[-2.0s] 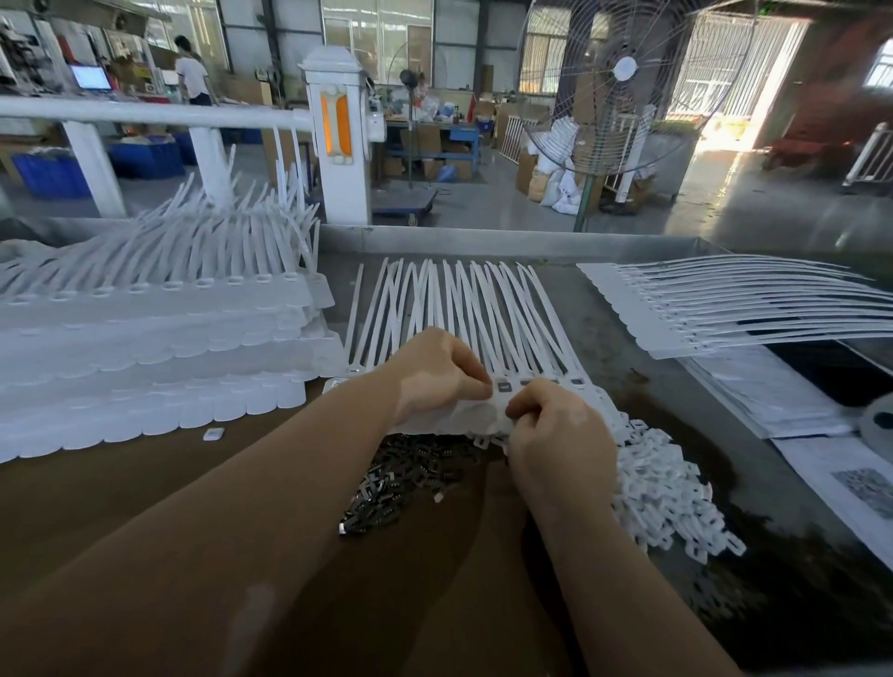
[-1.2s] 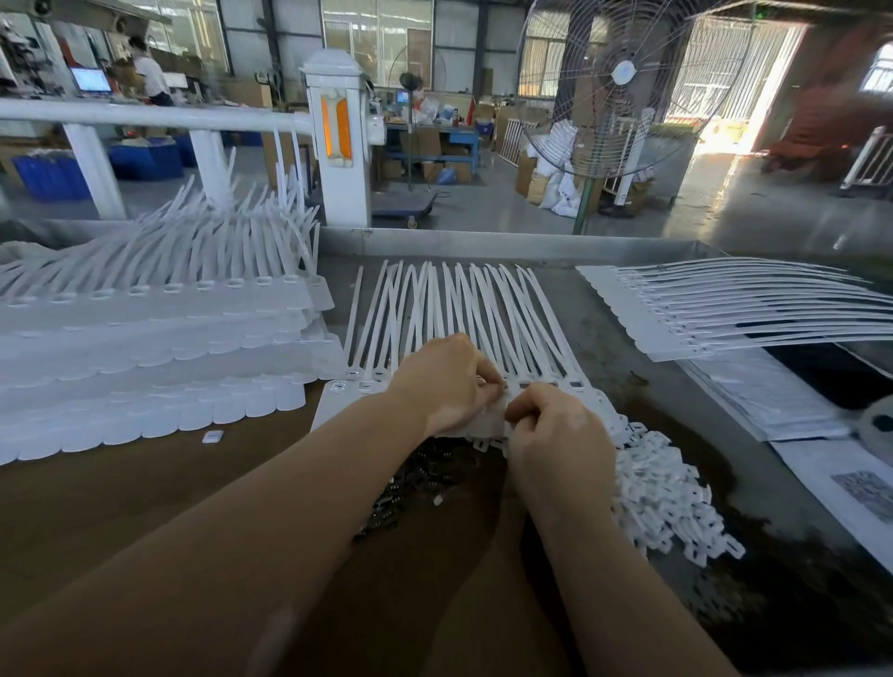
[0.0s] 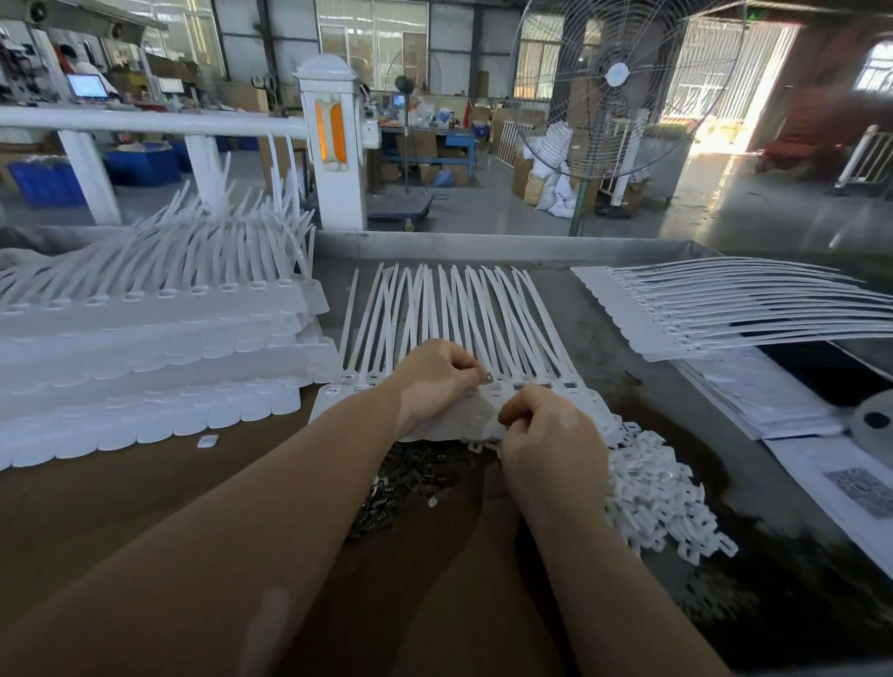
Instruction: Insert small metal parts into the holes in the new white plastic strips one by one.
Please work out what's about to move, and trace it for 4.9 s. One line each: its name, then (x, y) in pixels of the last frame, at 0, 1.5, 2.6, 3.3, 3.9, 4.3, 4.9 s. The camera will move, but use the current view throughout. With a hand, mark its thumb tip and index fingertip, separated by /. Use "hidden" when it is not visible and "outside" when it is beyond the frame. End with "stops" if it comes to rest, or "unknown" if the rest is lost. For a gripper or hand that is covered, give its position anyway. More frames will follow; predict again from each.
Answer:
left hand: (489, 366)/(488, 376) (484, 429)/(494, 427) (498, 373)/(505, 378) (496, 368)/(496, 369) (497, 383)/(501, 385) (494, 388)/(501, 389) (498, 372)/(496, 379)

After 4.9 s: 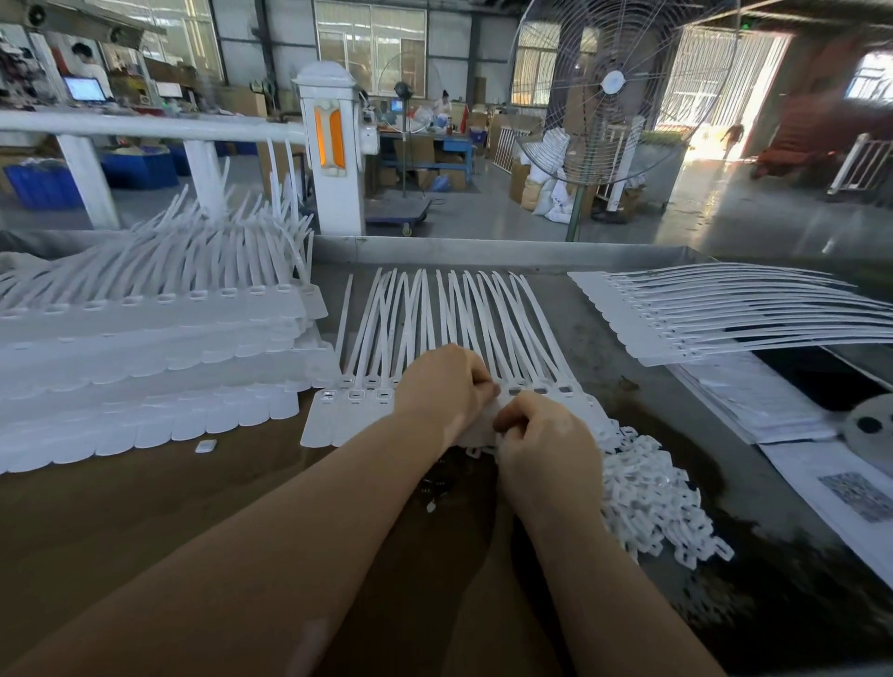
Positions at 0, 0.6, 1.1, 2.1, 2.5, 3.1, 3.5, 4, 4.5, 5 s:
left hand: (496, 376)/(494, 383) (493, 379)/(493, 375) (485, 371)/(489, 375) (499, 393)/(494, 404) (437, 399)/(448, 389) (394, 402)/(399, 410) (426, 388)/(426, 384) (328, 379)/(349, 371) (319, 392)/(339, 372) (321, 394)/(340, 366)

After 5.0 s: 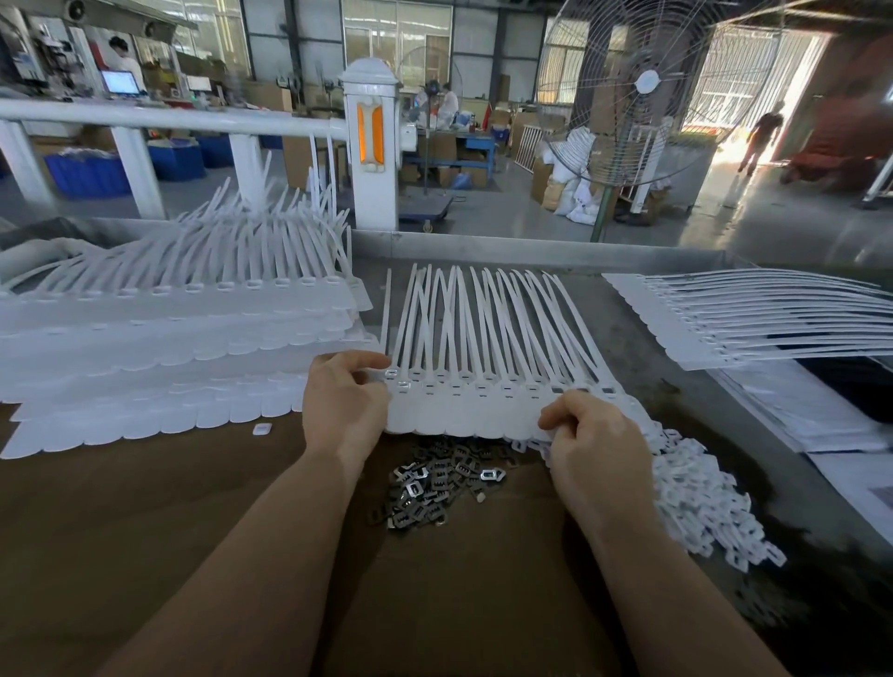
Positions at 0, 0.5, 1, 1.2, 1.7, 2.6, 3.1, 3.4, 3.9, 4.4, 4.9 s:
left hand: (370, 382)/(392, 357) (380, 375)/(397, 358) (383, 377)/(397, 362) (384, 377)/(398, 362) (390, 378)/(401, 359) (399, 378)/(399, 353) (385, 372)/(398, 341) (383, 365)/(383, 331) (391, 360)/(379, 326) (374, 375)/(392, 345) (438, 384)/(425, 351)
right hand: (570, 419)/(542, 420) (569, 423)/(541, 422) (568, 424)/(541, 423) (568, 422)/(539, 421) (569, 423)/(542, 420) (555, 442)/(519, 443) (555, 444)/(519, 441) (552, 442)/(510, 427) (539, 438)/(491, 428) (551, 441)/(512, 438) (537, 436)/(503, 446)

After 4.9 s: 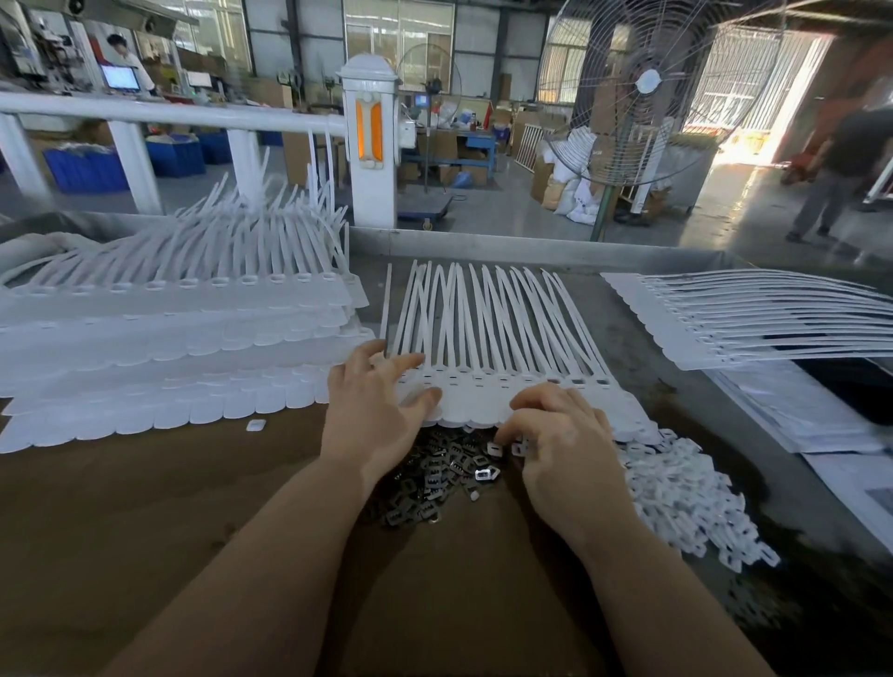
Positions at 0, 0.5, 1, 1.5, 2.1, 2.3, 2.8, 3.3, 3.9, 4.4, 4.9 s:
small whitish insert: (494, 449) (493, 449) (518, 407) (515, 401) (529, 367) hidden hidden hidden hidden hidden hidden
left hand: (433, 382)/(420, 349) (434, 386)/(432, 367) (435, 377)/(438, 372) (519, 397)/(522, 402) (531, 358)/(533, 364) (546, 360)/(551, 366) (550, 370)/(554, 370) (552, 369)/(550, 374) (552, 376)/(554, 378) (547, 370)/(551, 372) (553, 382)/(548, 380)
right hand: (531, 435)/(497, 444) (488, 449)/(491, 446) (526, 410)/(515, 404) (520, 404)/(513, 397) (532, 429)/(526, 433) (530, 430)/(530, 430) (527, 415)/(520, 410) (529, 416)/(524, 420) (530, 415)/(521, 416) (527, 409)/(517, 407) (529, 412)/(518, 407)

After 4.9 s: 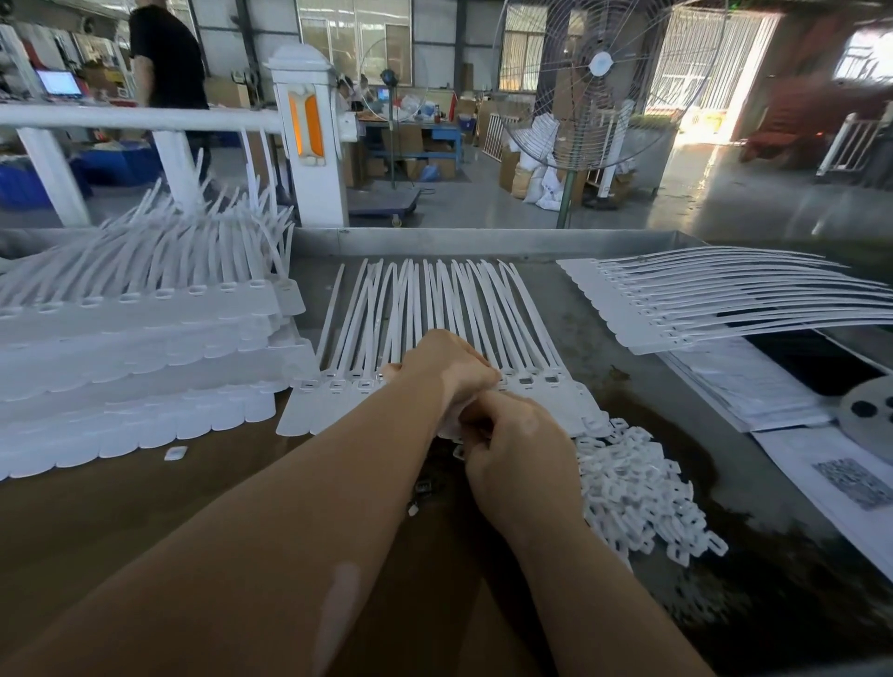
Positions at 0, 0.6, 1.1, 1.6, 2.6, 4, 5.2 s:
left hand: (501, 380)/(495, 379) (495, 369)/(493, 372) (492, 366)/(487, 371) (493, 361)/(483, 368) (501, 367)/(487, 376) (474, 418)/(473, 428) (434, 389)/(436, 373)
right hand: (471, 417)/(459, 413) (470, 415)/(459, 415) (471, 416)/(458, 419) (468, 414)/(461, 416) (470, 413)/(462, 419) (494, 399)/(484, 400) (476, 407)/(470, 402)

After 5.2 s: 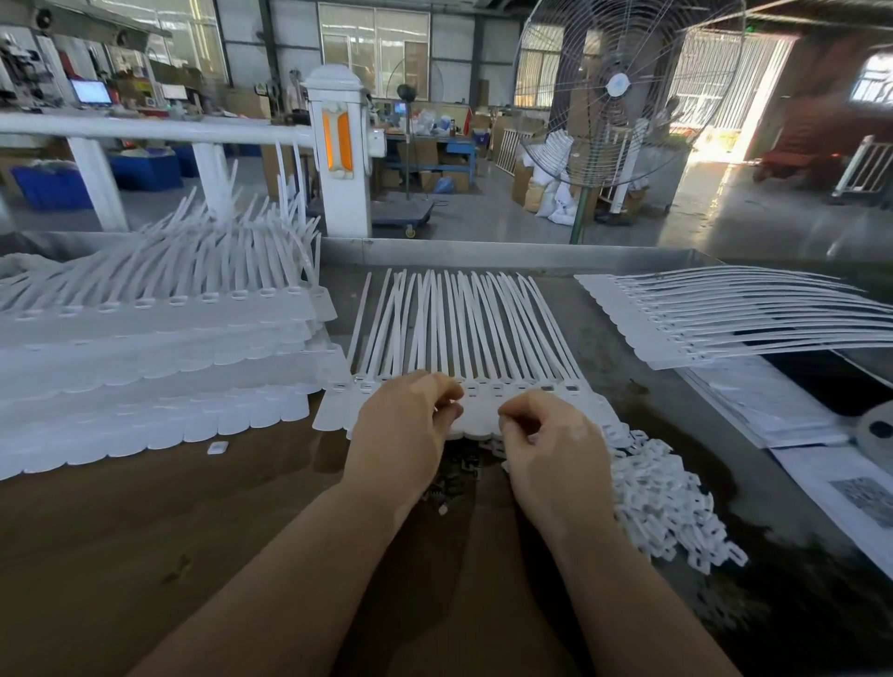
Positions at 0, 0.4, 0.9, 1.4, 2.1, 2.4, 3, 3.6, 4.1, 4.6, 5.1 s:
small metal insert: hidden hidden hidden hidden (475, 469) (469, 411) (521, 374) (546, 388) (545, 390) (543, 380) hidden
left hand: (461, 395)/(463, 380) (472, 407)/(474, 401) (463, 408)/(462, 401) (469, 425)/(470, 432) (485, 453)/(471, 453) (470, 411)/(471, 412) (520, 369)/(525, 365) (544, 379)/(546, 379) (541, 384)/(536, 379) (536, 379)/(546, 372) (502, 417)/(512, 420)
right hand: (501, 414)/(496, 409) (501, 415)/(494, 413) (501, 416)/(494, 414) (502, 415)/(495, 413) (505, 419)/(500, 416) (502, 421)/(497, 420) (508, 426)/(501, 433) (505, 431)/(500, 437) (509, 433)/(502, 437) (511, 419)/(504, 421) (539, 410)/(521, 393)

